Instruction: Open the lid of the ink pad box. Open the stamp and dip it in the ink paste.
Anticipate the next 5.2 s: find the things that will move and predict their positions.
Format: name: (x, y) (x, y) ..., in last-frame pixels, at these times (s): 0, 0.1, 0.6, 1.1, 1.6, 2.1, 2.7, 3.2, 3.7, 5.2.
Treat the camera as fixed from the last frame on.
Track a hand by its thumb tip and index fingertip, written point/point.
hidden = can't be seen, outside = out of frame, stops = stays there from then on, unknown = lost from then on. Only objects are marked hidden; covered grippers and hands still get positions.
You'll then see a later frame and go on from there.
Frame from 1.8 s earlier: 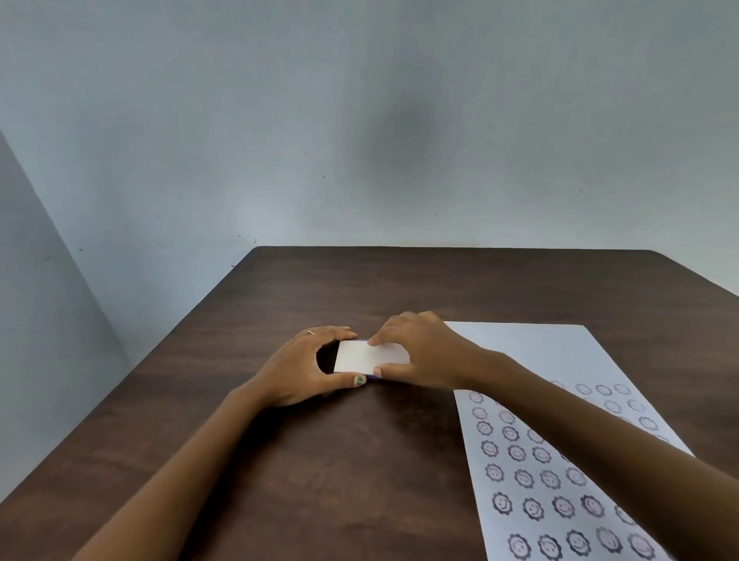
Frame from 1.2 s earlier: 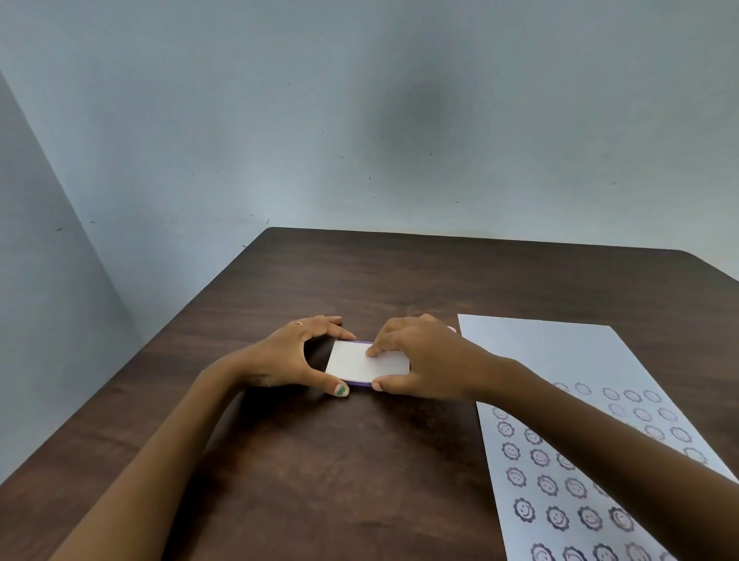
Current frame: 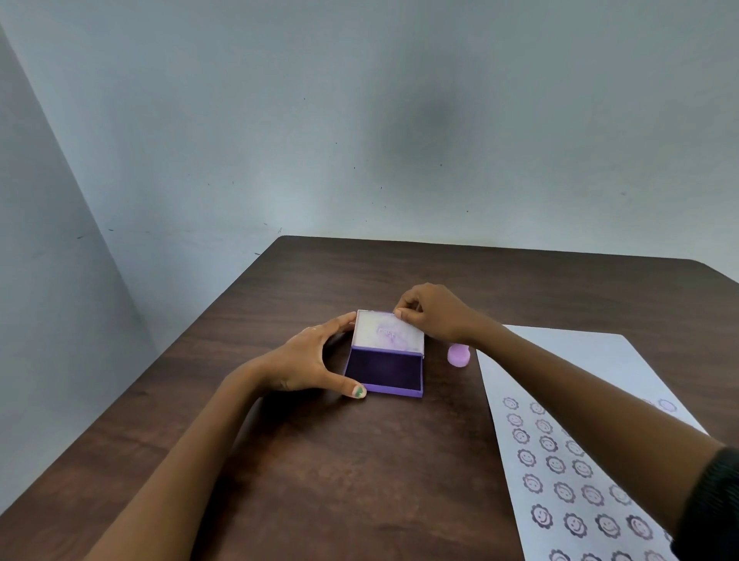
small pink stamp: (458, 354) (458, 354) (458, 354) (458, 354) (461, 357) (483, 332) (490, 320) (497, 315) (503, 314) (409, 348)
stamp cap with yellow smiley face: hidden hidden hidden hidden hidden (475, 337) (482, 318) (481, 319) (460, 355) hidden
left hand: (367, 389)/(363, 309) (368, 389)/(365, 311) (366, 389)/(366, 318) (370, 390)/(366, 319) (381, 390)/(365, 318) (427, 341)/(416, 304) (491, 326)/(485, 302) (480, 318)/(473, 301) (473, 352)/(467, 334) (377, 392)/(368, 325)
right hand: (397, 309)/(395, 316) (397, 311)/(395, 317) (396, 306)/(395, 310) (437, 352)/(440, 342) (449, 360)/(448, 342) (484, 327)/(478, 311) (505, 316)/(485, 305) (507, 314)/(496, 295) (511, 310)/(508, 293) (408, 348)/(408, 328)

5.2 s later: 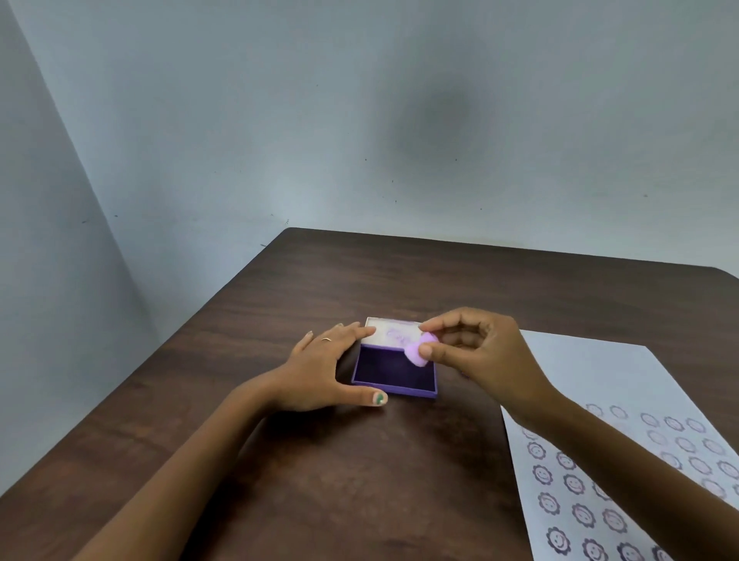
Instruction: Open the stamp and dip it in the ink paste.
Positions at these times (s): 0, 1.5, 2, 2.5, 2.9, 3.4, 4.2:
small pink stamp: (421, 349) (365, 367) stops
right hand: (420, 348)/(420, 328) (368, 362)/(358, 353) (371, 355)/(364, 341) (367, 362)/(358, 358) (370, 358)/(362, 351) (367, 359)/(360, 346) (368, 363)/(364, 345)

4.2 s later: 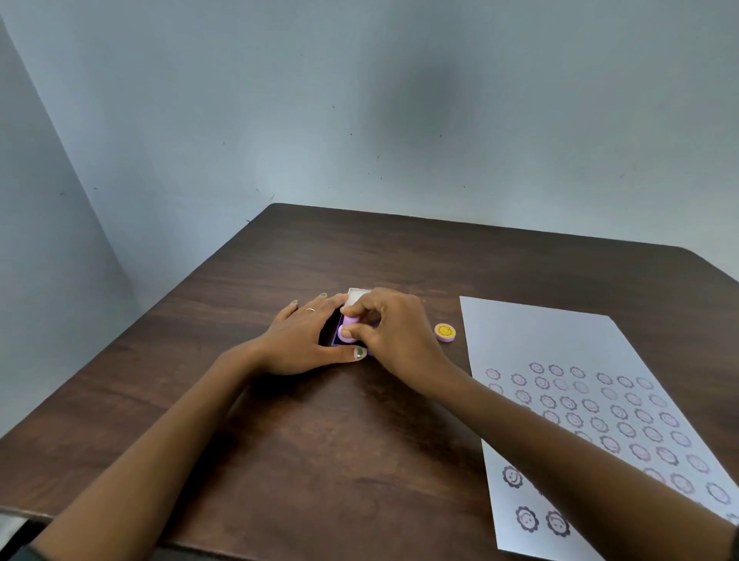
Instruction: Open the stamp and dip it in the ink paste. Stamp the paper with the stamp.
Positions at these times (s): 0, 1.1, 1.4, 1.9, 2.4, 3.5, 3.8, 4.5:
small pink stamp: (349, 329) (575, 308) (554, 322) (520, 355) (519, 362) stops
left hand: (363, 350)/(352, 292) (538, 386)/(516, 314) (533, 409)/(504, 327) (538, 411)/(501, 329) (538, 413)/(502, 330) (536, 412)/(502, 332) (537, 412)/(502, 331) (543, 411)/(504, 329)
right hand: (349, 328)/(345, 311) (594, 306)/(582, 296) (562, 318)/(559, 303) (520, 352)/(513, 336) (518, 356)/(508, 339) (511, 361)/(508, 340) (508, 358)/(506, 340) (509, 365)/(508, 350)

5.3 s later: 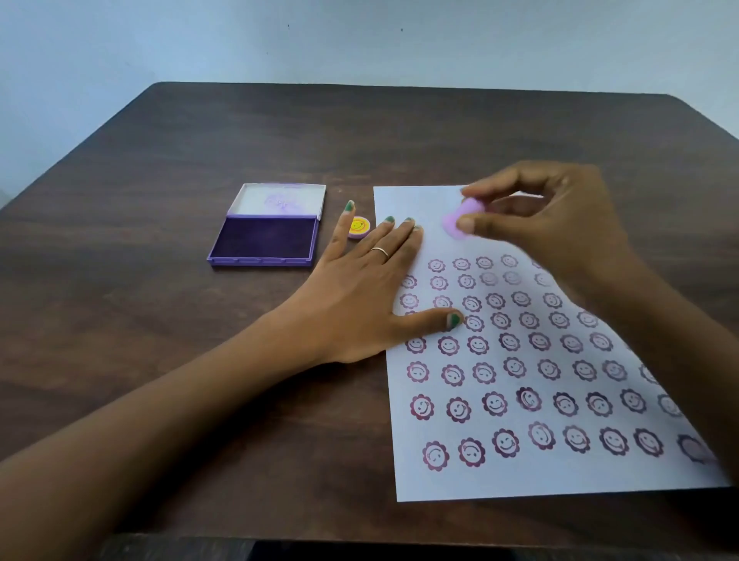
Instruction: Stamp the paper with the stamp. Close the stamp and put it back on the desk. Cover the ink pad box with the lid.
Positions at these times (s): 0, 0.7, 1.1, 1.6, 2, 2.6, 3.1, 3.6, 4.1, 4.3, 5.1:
small pink stamp: (463, 219) (498, 181) (503, 184) (513, 195) (524, 199) (521, 200) (487, 199) (375, 212) (259, 213) (272, 196) (256, 195)
stamp cap with yellow smiley face: (359, 227) (359, 227) (358, 229) (406, 207) (438, 209) (439, 211) (434, 217) hidden hidden hidden hidden
left hand: (456, 311)/(429, 216) (379, 228)/(385, 186) (369, 219)/(372, 201) (418, 205)/(415, 189) (444, 214)/(440, 186) (442, 219)/(436, 187) (438, 222)/(430, 196) (430, 226)/(423, 185) (262, 216)/(253, 169) (266, 248)/(246, 180) (271, 269)/(240, 172)
right hand: (456, 223)/(461, 192) (510, 183)/(504, 167) (508, 187)/(502, 171) (497, 197)/(486, 178) (476, 205)/(469, 181) (467, 212)/(462, 189) (460, 217)/(458, 196) (433, 216)/(439, 195) (363, 209)/(371, 190) (350, 197)/(356, 162) (272, 163)/(272, 163)

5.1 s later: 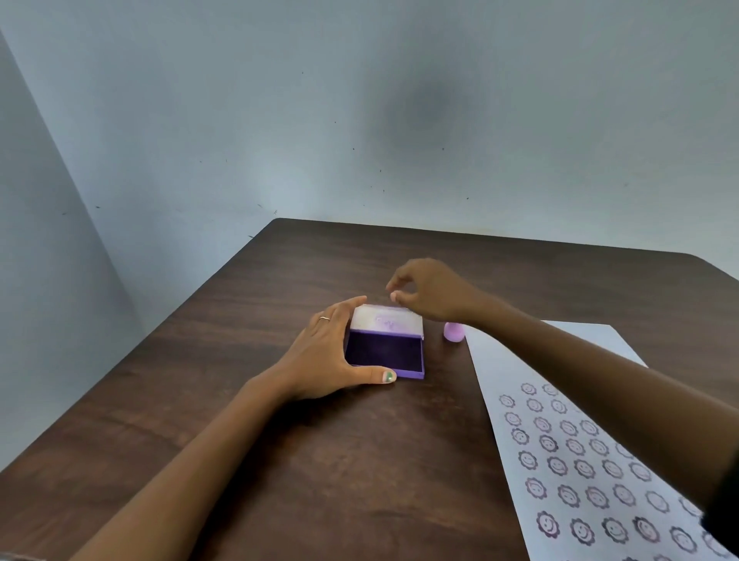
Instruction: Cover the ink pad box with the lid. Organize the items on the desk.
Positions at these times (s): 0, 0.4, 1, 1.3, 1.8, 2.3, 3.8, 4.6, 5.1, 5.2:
purple ink pad box with white hinged lid: (386, 341) (386, 342) (387, 333) (385, 341) (377, 350) (385, 352) (391, 354) (415, 333) stops
left hand: (393, 374)/(366, 295) (391, 374)/(357, 290) (393, 373)/(349, 290) (394, 373)/(369, 306) (383, 376)/(372, 318) (370, 374)/(367, 317) (398, 365)/(402, 314) (401, 350)/(415, 313) (410, 336)/(422, 302) (410, 336)/(422, 302)
right hand: (393, 290)/(389, 289) (371, 299)/(373, 301) (378, 284)/(374, 290) (374, 306)/(370, 305) (375, 353)/(365, 341) (396, 355)/(389, 330) (409, 367)/(401, 358) (499, 365)/(508, 327) (496, 358)/(504, 320) (495, 357)/(505, 320)

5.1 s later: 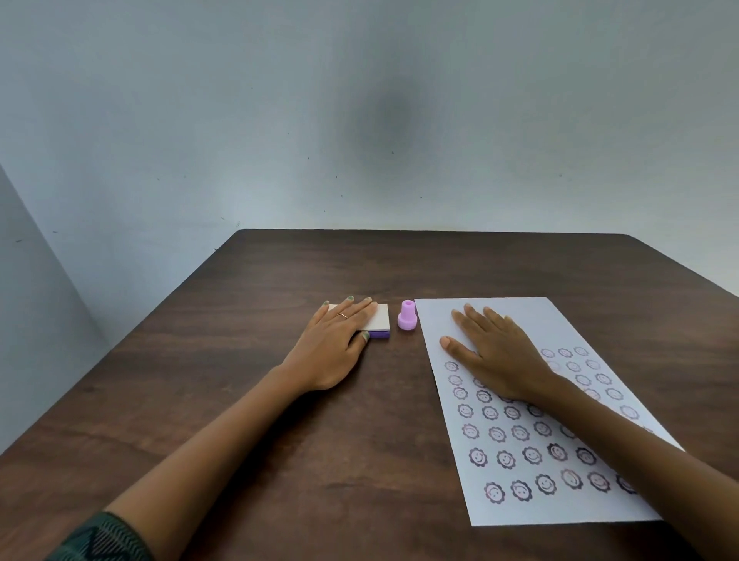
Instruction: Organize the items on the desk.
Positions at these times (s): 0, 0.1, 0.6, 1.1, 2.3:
right hand: (444, 340)/(453, 306) (443, 340)/(453, 306) (426, 320)/(431, 288) (400, 313)/(400, 295) (446, 319)/(455, 295)

